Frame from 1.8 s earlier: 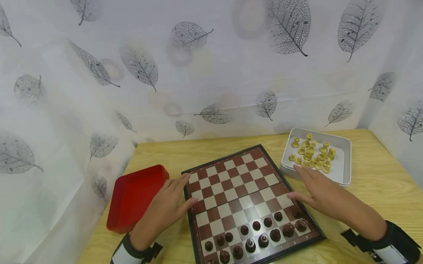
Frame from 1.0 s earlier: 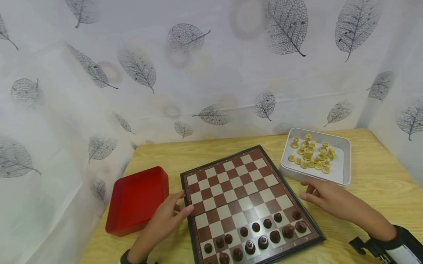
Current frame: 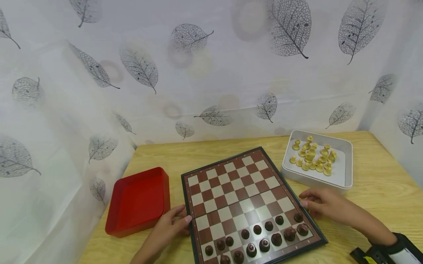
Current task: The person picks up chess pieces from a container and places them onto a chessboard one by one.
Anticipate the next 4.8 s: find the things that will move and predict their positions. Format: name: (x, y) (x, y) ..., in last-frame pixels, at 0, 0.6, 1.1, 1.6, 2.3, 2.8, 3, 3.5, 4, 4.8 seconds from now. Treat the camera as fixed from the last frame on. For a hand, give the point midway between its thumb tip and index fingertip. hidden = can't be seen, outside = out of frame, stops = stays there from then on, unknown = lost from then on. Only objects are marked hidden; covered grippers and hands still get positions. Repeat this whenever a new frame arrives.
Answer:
left hand: (187, 212) (192, 221) (193, 226) (193, 226) (191, 221) stops
right hand: (302, 201) (302, 206) (302, 209) (303, 212) (303, 217) (304, 220) (304, 221) (304, 224) (304, 226) (305, 232)

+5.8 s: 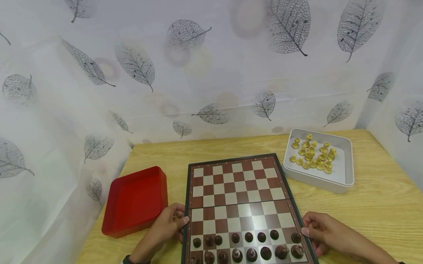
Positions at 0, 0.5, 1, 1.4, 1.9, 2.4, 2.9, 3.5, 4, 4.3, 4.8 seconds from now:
right hand: (302, 232) (303, 233) (303, 233) (304, 235) (304, 236) (304, 237) (304, 238) (303, 238) (304, 238) (305, 236) (317, 199)

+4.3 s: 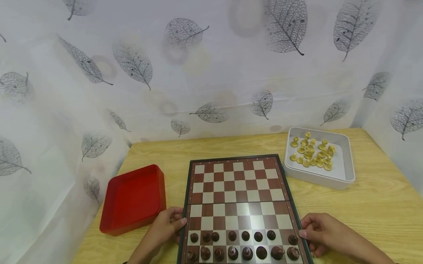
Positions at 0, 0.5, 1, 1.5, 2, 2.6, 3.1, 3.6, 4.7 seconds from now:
cream chess rook: (323, 145) (323, 145) (323, 145) (323, 145) (323, 145) (323, 145) (324, 144) (324, 144) (308, 137)
right hand: (301, 233) (313, 196) (321, 171) (325, 150) (323, 136) (325, 137) (324, 141) (323, 142) (309, 134)

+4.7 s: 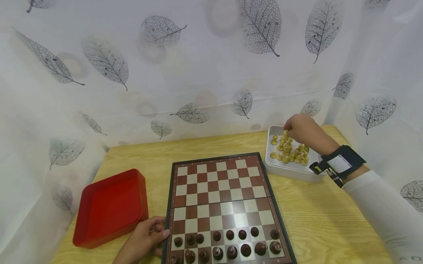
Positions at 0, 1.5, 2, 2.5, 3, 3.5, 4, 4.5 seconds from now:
cream chess rook: (286, 135) (251, 157) stops
right hand: (287, 132) (249, 155) (248, 158) (247, 160) (247, 159) (252, 153) (264, 144) (277, 138)

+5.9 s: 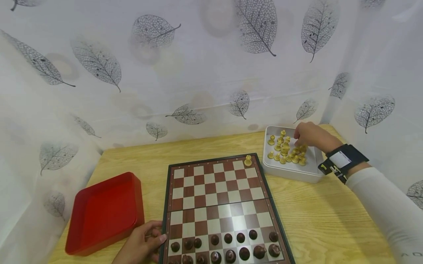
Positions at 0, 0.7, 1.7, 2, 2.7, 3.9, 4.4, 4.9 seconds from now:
cream chess bishop: (297, 150) (298, 149) (299, 146) (298, 142) (281, 141) (247, 149) (235, 154) (231, 157)
right hand: (296, 144) (298, 148) (301, 141) (299, 138) (280, 136) (245, 146) (233, 152) (228, 154)

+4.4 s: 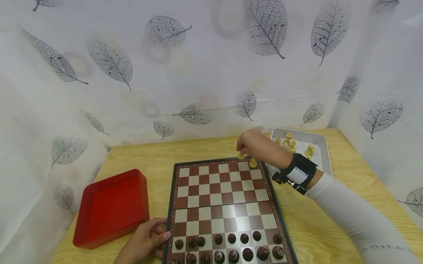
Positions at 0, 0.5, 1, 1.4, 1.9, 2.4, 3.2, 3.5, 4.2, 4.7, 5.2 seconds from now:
cream chess bishop: (241, 155) (237, 157) (235, 159) (233, 162) (233, 164) stops
right hand: (239, 152) (233, 154) (231, 157) (229, 160) (230, 163) (229, 165) (229, 163) (234, 157) (262, 147) (279, 147) (289, 151)

